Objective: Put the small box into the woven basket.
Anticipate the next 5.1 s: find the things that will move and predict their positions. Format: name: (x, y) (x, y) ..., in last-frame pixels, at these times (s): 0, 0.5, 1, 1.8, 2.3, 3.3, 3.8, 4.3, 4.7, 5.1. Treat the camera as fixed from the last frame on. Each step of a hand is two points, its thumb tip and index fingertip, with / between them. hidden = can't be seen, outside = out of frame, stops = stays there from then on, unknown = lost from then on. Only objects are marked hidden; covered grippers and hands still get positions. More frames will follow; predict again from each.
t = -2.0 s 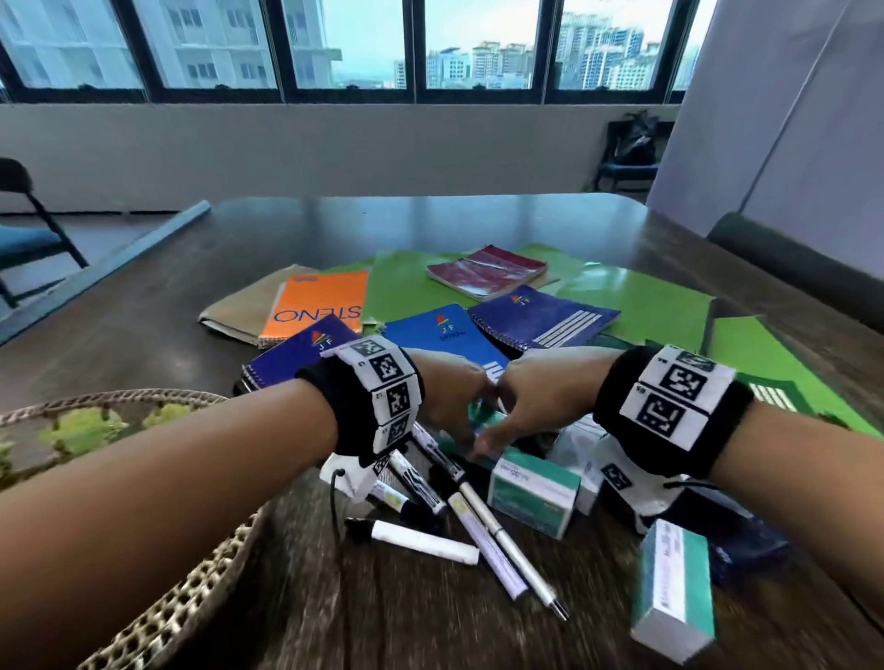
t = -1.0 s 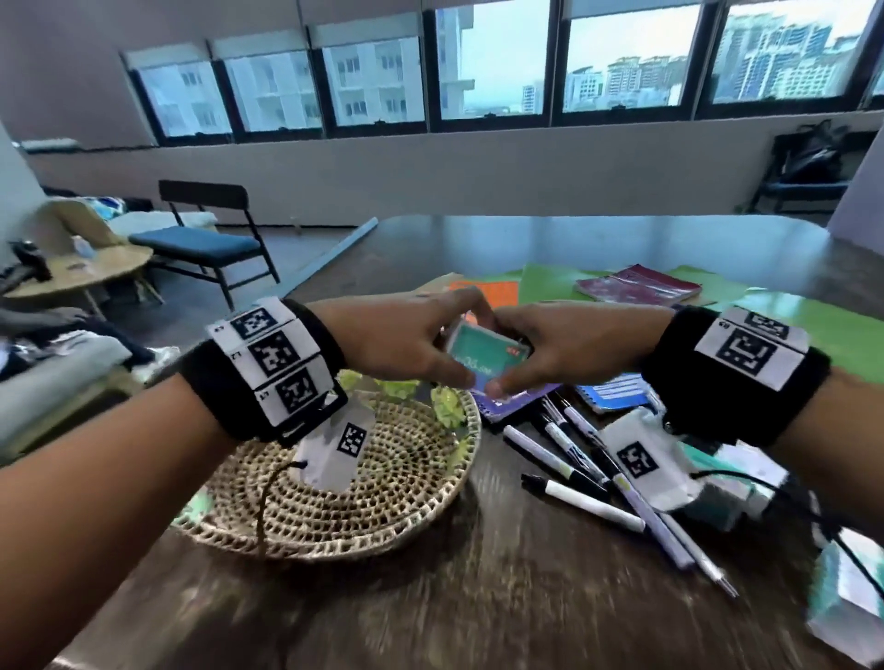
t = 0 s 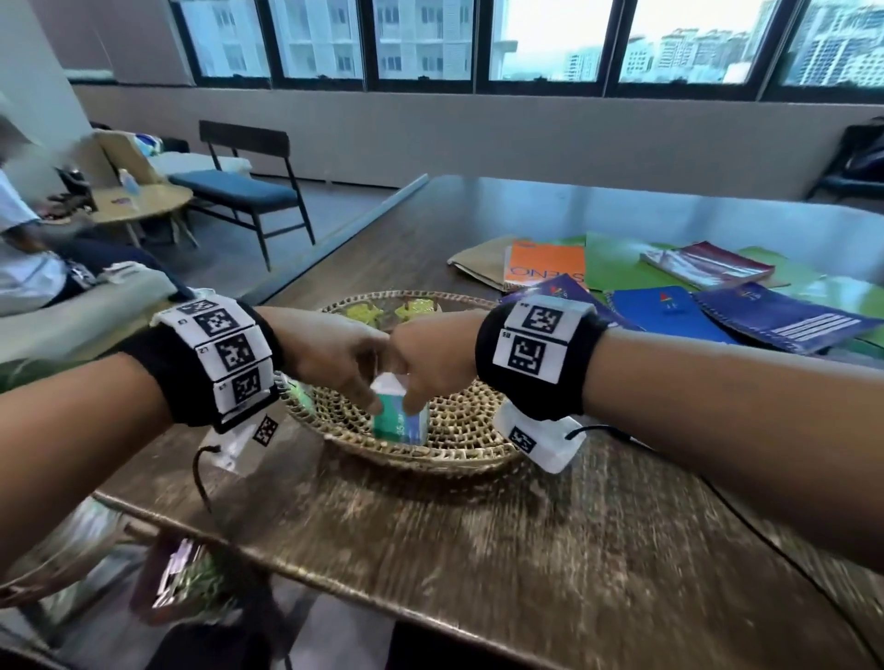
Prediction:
small green and white box: (399, 410) (368, 401) (377, 414) (377, 414) (377, 415) (394, 409) stops
small green and white box: hidden hidden hidden hidden hidden hidden hidden (795, 450) (781, 401) (577, 327)
left hand: (387, 412)/(395, 376) (348, 411)/(380, 375) (361, 424)/(393, 405) (389, 421)/(409, 396) (397, 425)/(408, 400) (474, 423)/(467, 401) (595, 385)/(580, 375) (810, 429)/(791, 399) (772, 405)/(749, 370) (587, 335)/(604, 288)
right hand: (401, 406)/(415, 378) (417, 413)/(447, 390) (436, 484)/(484, 459) (425, 419)/(450, 413) (428, 415)/(461, 410) (479, 397)/(486, 398) (630, 353)/(644, 364) (790, 456)/(796, 415) (794, 403)/(817, 386) (593, 353)/(608, 333)

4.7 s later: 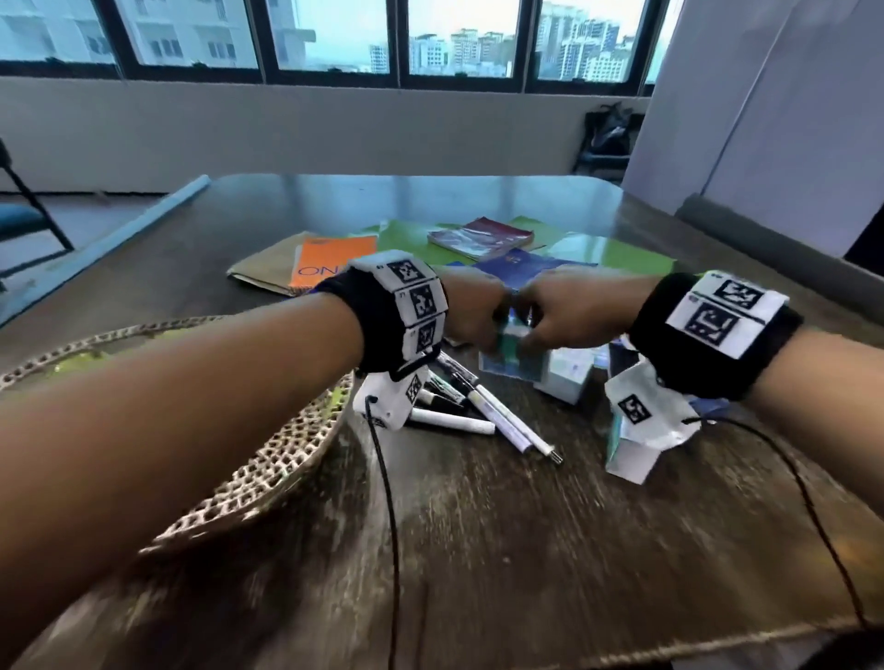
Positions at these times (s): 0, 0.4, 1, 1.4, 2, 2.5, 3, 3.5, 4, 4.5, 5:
small green and white box: outside outside (35, 499) (48, 488) (30, 512) (50, 505) (45, 504) (69, 493) stops
small green and white box: (511, 352) (303, 328) (180, 463) (190, 456) (164, 475) (154, 470) (122, 462) (109, 455) stops
small green and white box: (631, 452) (631, 452) (631, 452) (631, 452) (631, 452) (631, 452) (631, 452) (631, 452) (631, 452) (637, 457) (578, 438)
left hand: (505, 358)/(489, 331) (306, 337)/(322, 283) (53, 509)/(88, 460) (19, 494)/(68, 447) (169, 466)/(174, 426) (181, 465)/(161, 443) (134, 500)/(105, 463) (178, 439)/(144, 408) (511, 326)/(490, 293) (634, 466)/(613, 406) (586, 439)/(575, 403)
right hand: (518, 353)/(534, 333) (316, 355)/(338, 328) (164, 469)/(190, 429) (138, 461)/(189, 428) (181, 444)/(172, 428) (156, 456)/(191, 436) (155, 468)/(190, 438) (154, 461)/(201, 437) (498, 366)/(508, 342) (615, 439)/(624, 432) (609, 395)/(589, 369)

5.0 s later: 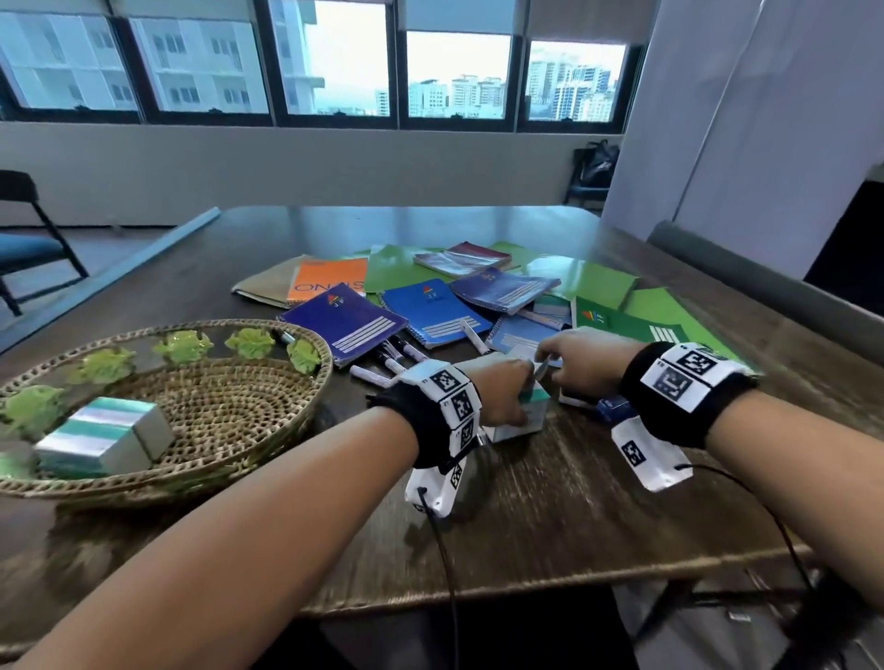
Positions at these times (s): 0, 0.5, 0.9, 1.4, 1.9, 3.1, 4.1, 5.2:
small green and white box: (518, 412) (497, 388) (479, 316) (343, 263) (144, 349) (146, 433) (163, 440) (158, 447)
small green and white box: (526, 367) (528, 370) (514, 335) (395, 278) (236, 371) (173, 424) (187, 423) (172, 430)
small green and white box: hidden hidden hidden hidden (579, 314) (579, 314) (579, 314) (640, 336)
left hand: (528, 415)/(522, 388) (519, 385)/(526, 362) (492, 333)/(498, 319) (367, 290)/(370, 280) (140, 376)/(175, 361) (130, 457)/(163, 391) (135, 450)/(182, 396) (624, 355)/(628, 329)
right hand: (550, 381)/(537, 361) (524, 386)/(506, 356) (504, 360)/(509, 335) (383, 287)/(387, 278) (235, 359)/(257, 352) (149, 450)/(198, 417) (172, 426)/(215, 394) (642, 363)/(645, 361)

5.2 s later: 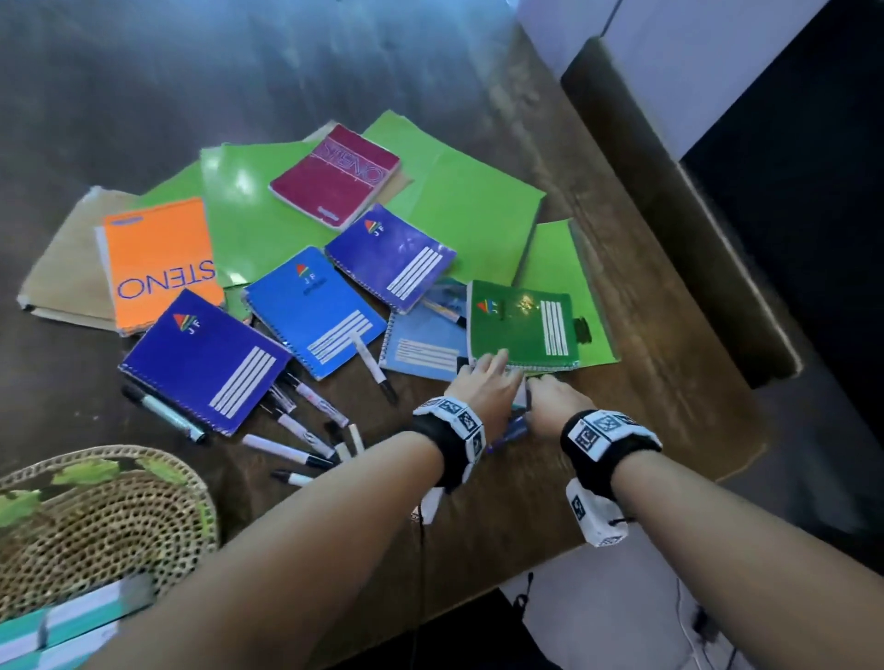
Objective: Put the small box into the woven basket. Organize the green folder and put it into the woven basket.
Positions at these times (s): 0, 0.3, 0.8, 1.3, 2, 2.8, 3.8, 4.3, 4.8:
small green and white box: (521, 397) (517, 388) (278, 478) outside hidden hidden hidden hidden hidden
green folder labeled SECURITY: (472, 218) (472, 218) (472, 218) (472, 218) (472, 218) (472, 218) (476, 211) (437, 184) (464, 211)
left hand: (506, 413)/(514, 369) (505, 390)/(506, 366) (293, 497)/(283, 462) outside/(8, 637) (144, 515)/(158, 491) (462, 238)/(449, 239) (444, 208)/(425, 205) (452, 175)/(436, 146) (453, 185)/(380, 159)
right hand: (519, 417)/(525, 393) (518, 386)/(520, 375) (295, 504)/(284, 460) (112, 653)/(123, 614) (173, 495)/(183, 502) (502, 252)/(509, 259) (521, 229)/(544, 208) (424, 148)/(445, 159) (495, 144)/(466, 164)

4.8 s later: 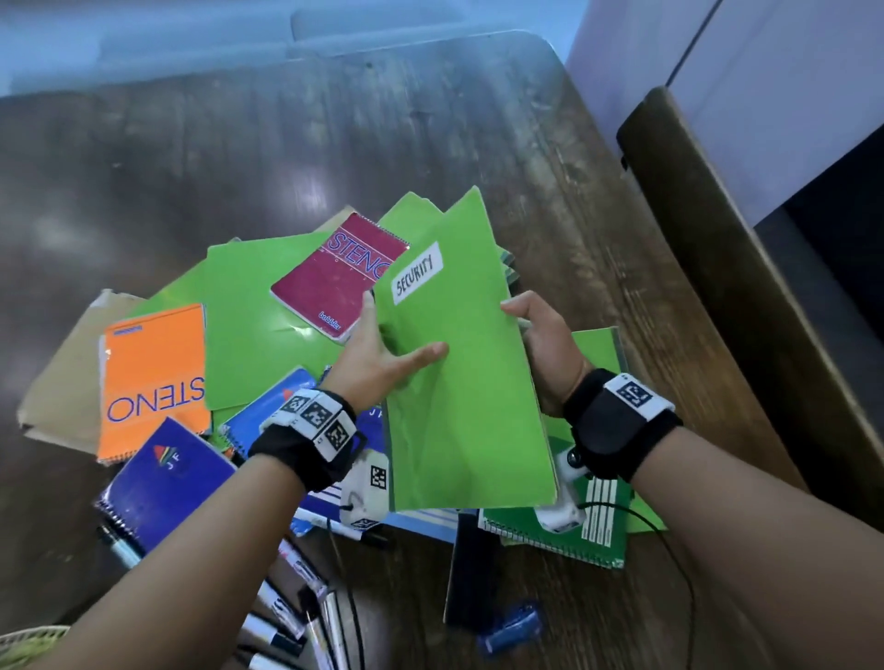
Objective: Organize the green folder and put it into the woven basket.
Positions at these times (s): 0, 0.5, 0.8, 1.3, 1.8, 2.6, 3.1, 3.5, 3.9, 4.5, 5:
green folder labeled SECURITY: (463, 366) (424, 419) (403, 448) (398, 456) (407, 444) (380, 376) (285, 385) (351, 492) (311, 504) (407, 384) (497, 392)
green folder with scribbled Security label: (597, 359) (597, 359) (563, 405) (563, 411) (584, 405) (559, 361) (473, 347) (417, 360) (362, 403) (422, 386) (503, 401)
left hand: (446, 343)/(372, 289) (342, 372)/(326, 353) (330, 393)/(314, 370) (333, 401)/(318, 378) (335, 393)/(318, 369) (304, 337)/(276, 303) (228, 368)/(215, 353) (249, 419)/(260, 411) (270, 409)/(268, 415) (322, 324)/(353, 349) (409, 371)/(410, 327)
right hand: (498, 305)/(464, 319) (494, 358)/(485, 381) (511, 376)/(518, 326) (507, 366)/(505, 328) (520, 320)/(502, 290) (487, 207)/(478, 210) (500, 207)/(514, 176) (522, 330)/(541, 332) (466, 401)/(500, 384) (466, 352)/(476, 355) (553, 364)/(578, 362)

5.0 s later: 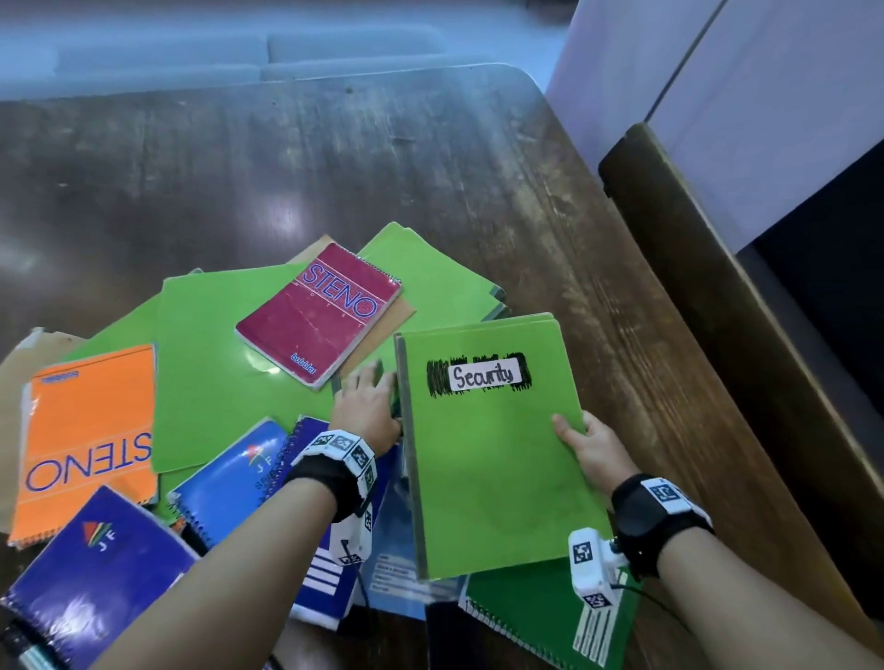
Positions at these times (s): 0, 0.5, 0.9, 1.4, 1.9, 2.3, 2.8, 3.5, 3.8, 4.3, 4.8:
green folder labeled SECURITY: (490, 442) (489, 450) (476, 462) (501, 452) (528, 472) (549, 460) (534, 474) hidden hidden hidden hidden
green folder with scribbled Security label: (495, 446) (491, 455) (477, 465) (504, 455) (530, 475) (551, 461) (536, 476) (603, 414) (545, 352) (586, 345) (583, 349)
green folder labeled H.R: (428, 290) (433, 310) (452, 322) (456, 346) (460, 351) (444, 319) (518, 268) (532, 521) (527, 529) (542, 505) (521, 512)
plain green folder: hidden (436, 264) (436, 264) (436, 264) (436, 264) (436, 264) (436, 264) (436, 264) (436, 264) (426, 306) (429, 290)
left hand: (394, 420)/(394, 369) (379, 405)/(390, 402) (381, 427)/(373, 375) (379, 394)/(383, 396) (425, 399)/(424, 381) (387, 362)/(404, 335) (365, 328)/(373, 316) (422, 491)/(409, 456) (443, 502)/(402, 443) (411, 426)/(405, 366) (365, 384)/(382, 354)
right hand: (553, 412)/(576, 407) (544, 421)/(570, 408) (534, 426)/(555, 410) (570, 431)/(593, 416) (594, 448)/(605, 439) (626, 444)/(644, 435) (611, 447)/(617, 432) (586, 436)/(587, 430) (570, 474)/(565, 439) (602, 461)/(599, 423) (581, 474)/(598, 432)

